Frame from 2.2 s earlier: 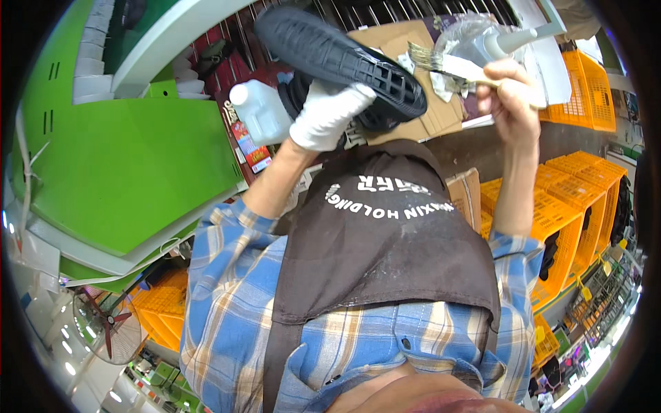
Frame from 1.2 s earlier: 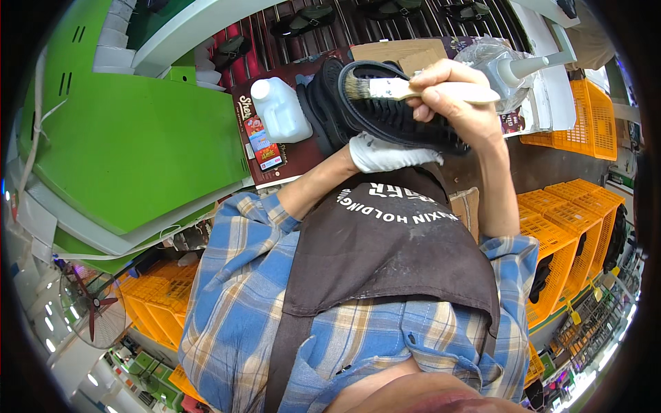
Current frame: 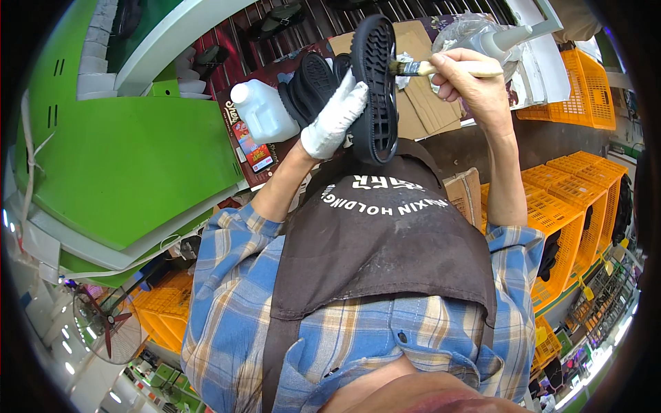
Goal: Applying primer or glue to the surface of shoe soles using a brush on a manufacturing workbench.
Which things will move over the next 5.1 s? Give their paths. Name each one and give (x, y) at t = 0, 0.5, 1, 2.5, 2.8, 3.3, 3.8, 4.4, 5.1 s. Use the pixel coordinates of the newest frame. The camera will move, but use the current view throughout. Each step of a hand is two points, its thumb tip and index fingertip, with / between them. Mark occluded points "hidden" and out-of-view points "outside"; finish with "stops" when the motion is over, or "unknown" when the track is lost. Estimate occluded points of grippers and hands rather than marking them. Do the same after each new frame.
wooden-handled paintbrush: (444, 68) (438, 95) (449, 70) (451, 94) (449, 95) (395, 131) (416, 80) (443, 70) (448, 81)
black rubber shoe sole: (375, 90) (346, 65) (325, 88) (368, 125) (368, 120) (359, 106) (357, 93) outside outside
left hand: (366, 87)/(377, 65) (344, 65)/(339, 34) (338, 81)/(341, 43) (332, 79)/(376, 96) (339, 85)/(381, 95) (322, 80)/(364, 84) (329, 78)/(361, 75) outside (403, 131)/(380, 80)
right hand: (436, 59)/(432, 62) (432, 91)/(428, 90) (440, 58)/(436, 67) (446, 106)/(436, 95) (437, 93)/(437, 87) (400, 140)/(390, 131) (406, 80)/(401, 79) (460, 70)/(446, 66) (458, 78)/(448, 74)

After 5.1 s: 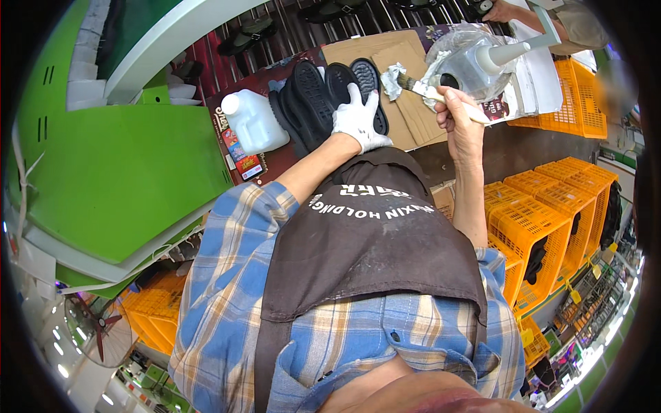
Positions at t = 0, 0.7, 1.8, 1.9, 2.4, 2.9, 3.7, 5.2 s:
wooden-handled paintbrush: (439, 96) (479, 96) (472, 106) (481, 109) (452, 101) (413, 133) (386, 154) (373, 121)
black rubber shoe sole: (344, 95) (307, 65) (356, 94) (361, 94) (391, 121) (377, 107) (377, 149) (352, 94)
left hand: (391, 142)/(371, 90) (265, 111)/(266, 76) (319, 74)/(368, 79) (326, 68)/(378, 78) (353, 88)/(405, 102) (338, 69)/(387, 75) (379, 110)/(396, 135) (359, 111)/(357, 126)
right hand: (449, 93)/(440, 88) (475, 86)/(472, 89) (465, 109)/(464, 101) (479, 108)/(477, 103) (463, 103)/(453, 93) (422, 130)/(408, 122) (406, 151)/(396, 141) (363, 123)/(357, 109)

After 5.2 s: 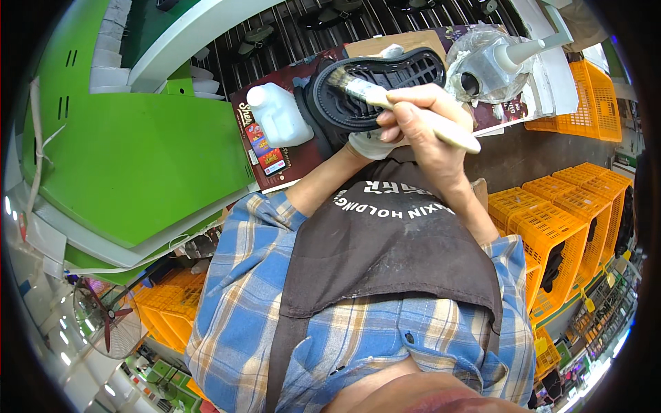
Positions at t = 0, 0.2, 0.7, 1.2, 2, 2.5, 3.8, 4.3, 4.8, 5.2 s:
wooden-handled paintbrush: (401, 107) (404, 87) (446, 96) (463, 69) (457, 108) (477, 93) (482, 87) (469, 97) (473, 102) (435, 114)
black rubber shoe sole: (377, 88) (375, 95) (390, 104) (387, 114) (376, 75) (354, 62) (363, 61) (389, 123) (391, 114) (387, 112)
left hand: (384, 106)/(382, 120) (427, 127)/(411, 114) (374, 88)/(405, 91) (362, 73)/(403, 85) (354, 61)/(370, 53) (398, 100)/(389, 54) (388, 93)/(382, 59) (358, 77)/(409, 100) (372, 99)/(393, 93) (357, 87)/(398, 101)
right hand: (392, 108)/(385, 96) (403, 88)/(393, 81) (454, 105)/(441, 94) (459, 81)/(448, 73) (451, 105)/(443, 102) (466, 90)/(461, 89) (503, 78)/(482, 75) (463, 109)/(453, 96) (460, 106)/(457, 93) (439, 119)/(428, 110)

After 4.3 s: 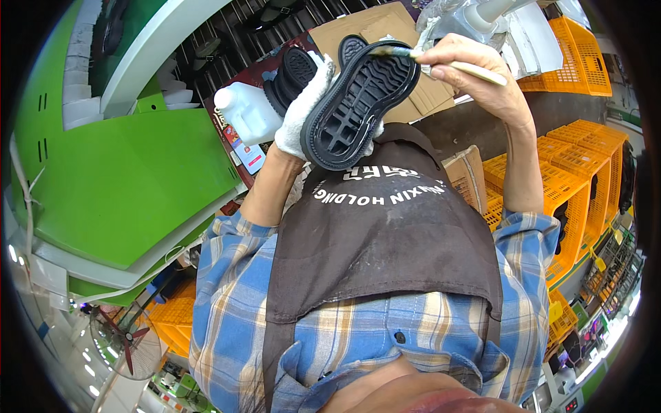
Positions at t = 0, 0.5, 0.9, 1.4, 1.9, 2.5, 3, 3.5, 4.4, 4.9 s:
wooden-handled paintbrush: (439, 62) (444, 67) (404, 86) (434, 75) (432, 52) (453, 78) (467, 59) (473, 67) (465, 63) (421, 80)
black rubber shoe sole: (359, 103) (361, 93) (357, 92) (338, 85) hidden hidden (103, 30) stops
black rubber shoe sole: (351, 50) (351, 50) (351, 50) (351, 50) (351, 50) (356, 65) (310, 57) (341, 63) (376, 72) (375, 79)
left hand: (316, 60)/(375, 75) (335, 81)/(359, 71) (319, 71)/(365, 78) (303, 82)/(341, 71) unknown
right hand: (435, 76)/(421, 63) (431, 73)/(426, 60) (410, 90)/(397, 83) (441, 80)/(428, 71) (439, 54)/(428, 46) (457, 74)/(449, 67) (458, 53)/(459, 55) (464, 65)/(463, 59) (478, 65)/(466, 51) (429, 77)/(413, 69)

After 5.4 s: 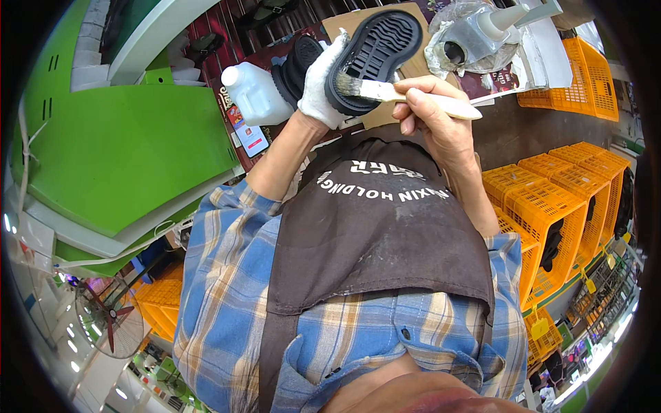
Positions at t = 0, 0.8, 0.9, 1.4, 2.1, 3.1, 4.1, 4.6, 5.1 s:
wooden-handled paintbrush: (408, 97) (438, 93) (454, 81) (433, 68) (379, 77) (460, 42) (449, 70) (458, 51) (440, 73)
black rubber shoe sole: (372, 62) (372, 106) (368, 96) (307, 59) (352, 75) (377, 79) (336, 28) (326, 61) (349, 66)
left hand: (331, 36)/(374, 40) (375, 61)/(396, 101) (365, 59)/(390, 80) (394, 77)/(366, 23) (416, 116)/(399, 96) (345, 49)/(389, 60) (348, 46)/(342, 17) (367, 83)/(357, 39) (363, 52)/(351, 25)
right hand: (414, 91)/(398, 85) (453, 104)/(441, 97) (466, 90)/(452, 83) (443, 68)/(433, 54) (376, 78)/(366, 66) (453, 47)/(443, 38) (442, 67)/(436, 65) (444, 42)/(438, 46) (427, 61)/(418, 66)

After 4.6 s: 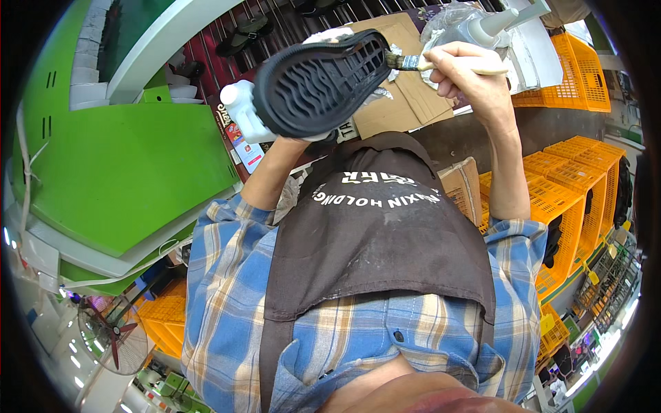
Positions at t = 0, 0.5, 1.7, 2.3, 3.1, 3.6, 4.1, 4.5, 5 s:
wooden-handled paintbrush: (446, 64) (429, 87) (452, 82) (425, 89) (410, 71) (443, 74) (417, 81) (364, 91) (378, 92)
black rubber shoe sole: (322, 83) (345, 85) (361, 110) (365, 98) (361, 88) outside hidden hidden hidden
left hand: (362, 99)/(350, 57) (356, 70)/(343, 44) (330, 71)/(378, 97) (336, 86)/(359, 70) (324, 81)/(353, 73) outside (191, 135)/(193, 123) (266, 159)/(243, 155) (263, 126)/(243, 120)
right hand: (433, 56)/(428, 60) (417, 77)/(409, 82) (442, 90)/(434, 82) (418, 97)/(415, 84) (401, 94)/(392, 86) (451, 74)/(440, 66) (421, 78)/(413, 74) (368, 86)/(362, 84) (381, 89)/(377, 85)

